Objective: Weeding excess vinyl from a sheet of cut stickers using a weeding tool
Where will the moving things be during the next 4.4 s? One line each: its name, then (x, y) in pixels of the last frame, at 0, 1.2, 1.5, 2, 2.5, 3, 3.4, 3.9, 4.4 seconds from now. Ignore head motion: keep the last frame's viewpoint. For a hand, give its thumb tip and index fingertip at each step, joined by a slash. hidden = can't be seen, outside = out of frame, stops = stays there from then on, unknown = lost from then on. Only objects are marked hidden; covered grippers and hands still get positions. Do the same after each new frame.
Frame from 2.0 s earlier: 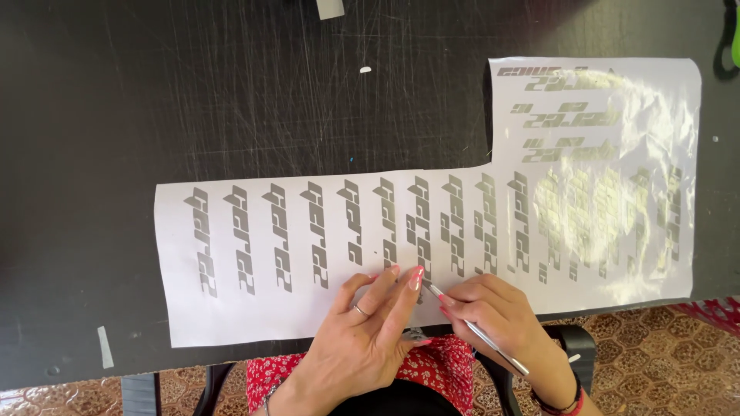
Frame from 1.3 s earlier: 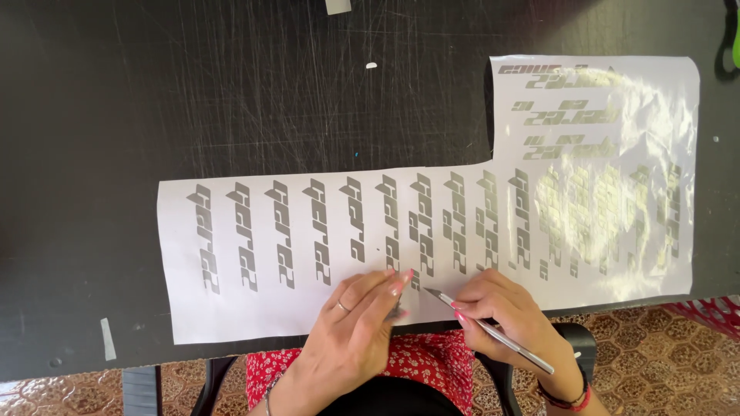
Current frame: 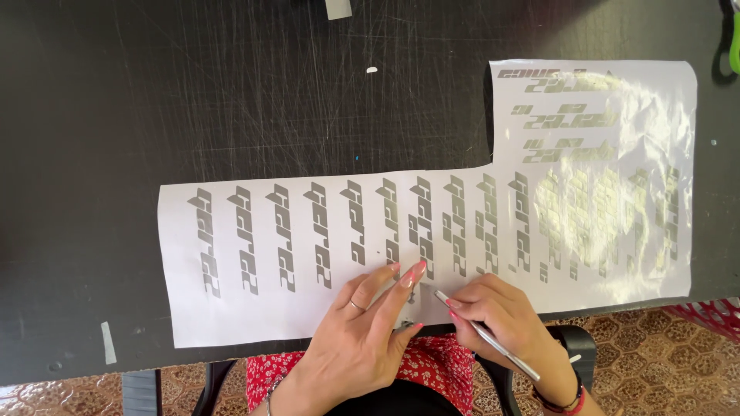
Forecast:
silver craft knife weeding tool: (486, 334) (429, 323) (425, 323) (433, 319) (438, 297) (429, 303) (434, 304) (433, 302) (472, 312)
small wad of silver vinyl scraps: (405, 326) (388, 271) (393, 274) (399, 281) (406, 288) (412, 295) (400, 279) (415, 299) (396, 286)
left hand: (422, 317)/(415, 273) (394, 259)/(392, 211) (403, 270)/(397, 221) (380, 260)/(410, 245) (407, 275)/(392, 215) (409, 306)/(405, 216) (403, 272)/(390, 226) (415, 309)/(407, 219) (389, 280)/(395, 252)
right hand: (452, 310)/(461, 315) (419, 286)/(424, 294) (416, 285)/(420, 290) (418, 293)/(426, 287) (426, 277)/(425, 266) (409, 288)/(422, 272) (418, 280)/(421, 276) (421, 277)/(424, 269) (440, 295)/(432, 295)

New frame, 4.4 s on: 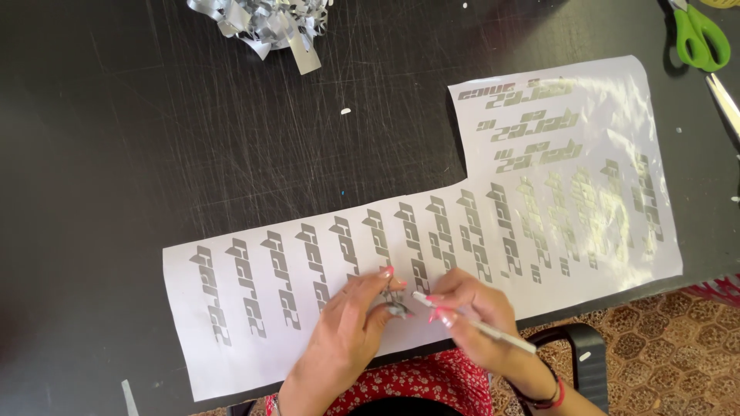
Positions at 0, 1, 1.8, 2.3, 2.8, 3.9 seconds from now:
silver craft knife weeding tool: (472, 322) (472, 318) (489, 338) (479, 309) (474, 309) (468, 335)
small wad of silver vinyl scraps: (395, 309) (446, 307) (419, 298) (447, 304) (444, 302) (403, 318)
left hand: (389, 303)/(388, 276) (457, 308)/(426, 246) (407, 287)/(418, 280) (457, 310)/(430, 241) (451, 297)/(431, 244) (410, 312)/(383, 262)
right hand: (439, 310)/(432, 312) (456, 295)/(464, 304) (461, 314)/(464, 328) (459, 286)/(461, 279) (454, 284)/(459, 284) (439, 306)/(442, 312)

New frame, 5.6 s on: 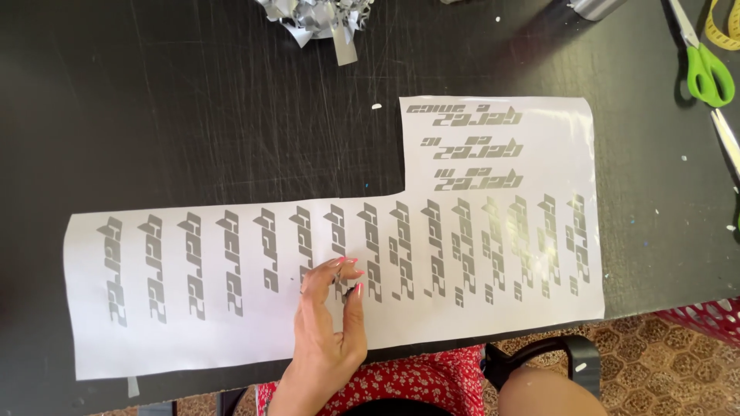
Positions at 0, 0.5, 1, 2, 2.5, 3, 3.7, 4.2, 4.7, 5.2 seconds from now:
silver craft knife weeding tool: hidden hidden hidden (459, 310) (457, 320) (459, 314) (469, 329) (425, 371) (423, 369) (471, 368)
small wad of silver vinyl scraps: (348, 294) (346, 294) (347, 299) (396, 311) (383, 307) (386, 315) (377, 327) (371, 336) (384, 331) (397, 326)
left hand: (354, 293)/(340, 265) (352, 293)/(337, 265) (354, 297)/(337, 270) (407, 309)/(376, 252) (388, 305)/(380, 276) (395, 311)/(374, 259) (353, 299)/(366, 296) (375, 325)/(386, 287) (377, 324)/(394, 300) (387, 321)/(404, 289)

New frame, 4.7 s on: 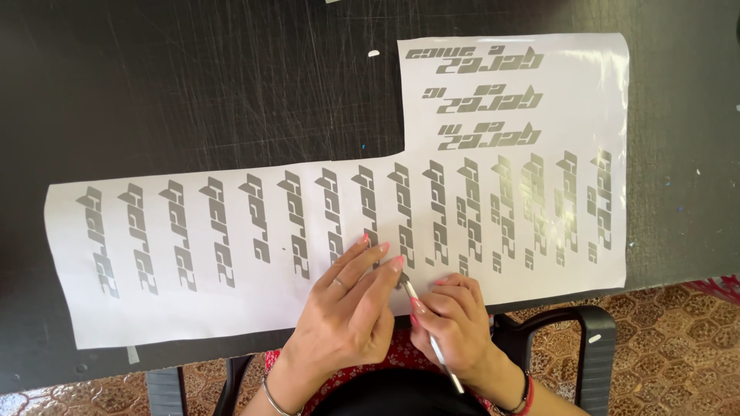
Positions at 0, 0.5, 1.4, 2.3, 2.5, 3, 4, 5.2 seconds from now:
silver craft knife weeding tool: (431, 334) (480, 333) (522, 353) (496, 292) (488, 286) (485, 288) (492, 265) (506, 295)
small wad of silver vinyl scraps: (389, 297) (403, 293) (422, 325) (443, 264) (443, 265) (443, 266) (450, 265) (439, 298)
left hand: (382, 290)/(399, 266) (393, 287)/(410, 254) (411, 302)/(419, 300) (448, 255)/(428, 206) (447, 259)/(430, 208) (443, 260)/(435, 221) (459, 263)/(439, 212) (441, 289)/(442, 259)
right hand: (413, 308)/(416, 310) (459, 306)/(461, 312) (493, 338)/(476, 337) (471, 269)/(476, 271) (470, 262)/(477, 270) (461, 264)/(466, 264) (471, 257)/(465, 246) (474, 286)/(480, 285)

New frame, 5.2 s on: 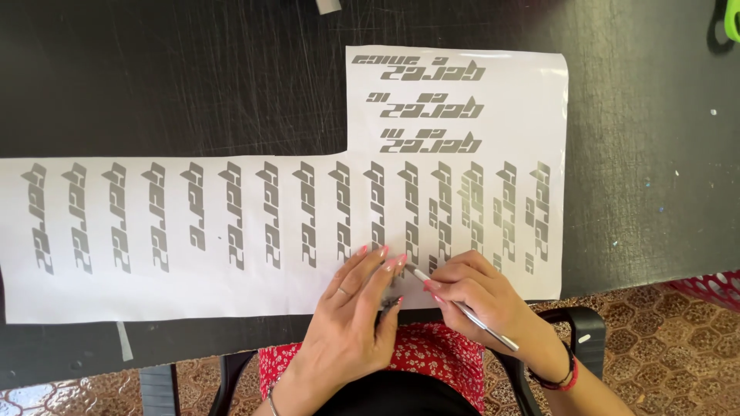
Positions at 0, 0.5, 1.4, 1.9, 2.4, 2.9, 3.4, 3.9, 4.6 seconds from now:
silver craft knife weeding tool: (462, 307) (472, 314) (503, 317) (494, 315) (509, 325) (497, 336) (463, 307) (448, 303) (456, 302)
small wad of silver vinyl scraps: (390, 304) (385, 307) (401, 316) (426, 310) (415, 305) (429, 309) (415, 254) (416, 266) (414, 272)
left hand: (394, 295)/(394, 265) (394, 299)/(391, 269) (413, 312)/(410, 263) (427, 302)/(428, 263) (405, 295)/(422, 265) (409, 301)/(424, 290) (422, 250)/(408, 198) (420, 261)/(422, 222) (419, 268)/(421, 222)
right hand: (433, 297)/(438, 296) (443, 302)/(453, 304) (478, 304)/(478, 304) (467, 299)/(468, 297) (479, 313)/(486, 317) (465, 336)/(458, 325) (448, 275)/(451, 292) (435, 275)/(444, 277) (437, 273)/(445, 275)

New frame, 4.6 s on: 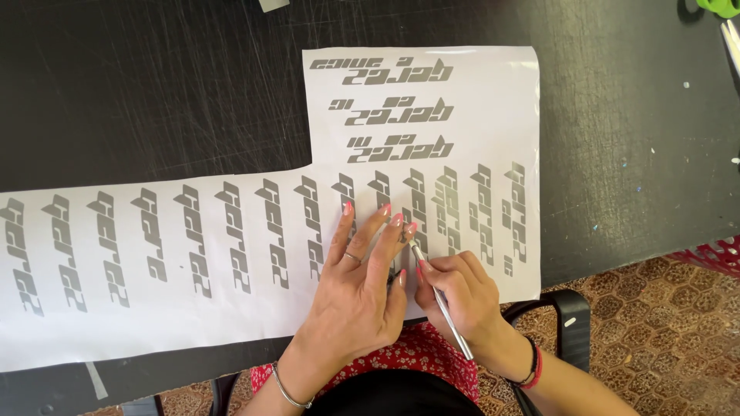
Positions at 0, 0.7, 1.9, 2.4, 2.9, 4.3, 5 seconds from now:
silver craft knife weeding tool: (441, 299) (450, 288) (499, 298) (480, 292) (463, 305) (505, 275) (511, 278)
small wad of silver vinyl scraps: (394, 276) (393, 263) (354, 254) (419, 273) (418, 275) (425, 294) (434, 292)
left hand: (399, 271)/(398, 225) (399, 259)/(381, 217) (358, 250)/(334, 211) (418, 263)/(420, 225) (422, 270)/(410, 219) (417, 288)/(378, 222) (424, 284)/(381, 225)
right hand: (420, 271)/(427, 273) (431, 264)/(437, 268) (476, 285)/(471, 267) (454, 268)/(454, 268) (443, 276)/(453, 286) (479, 276)/(464, 259) (465, 280)/(474, 268)

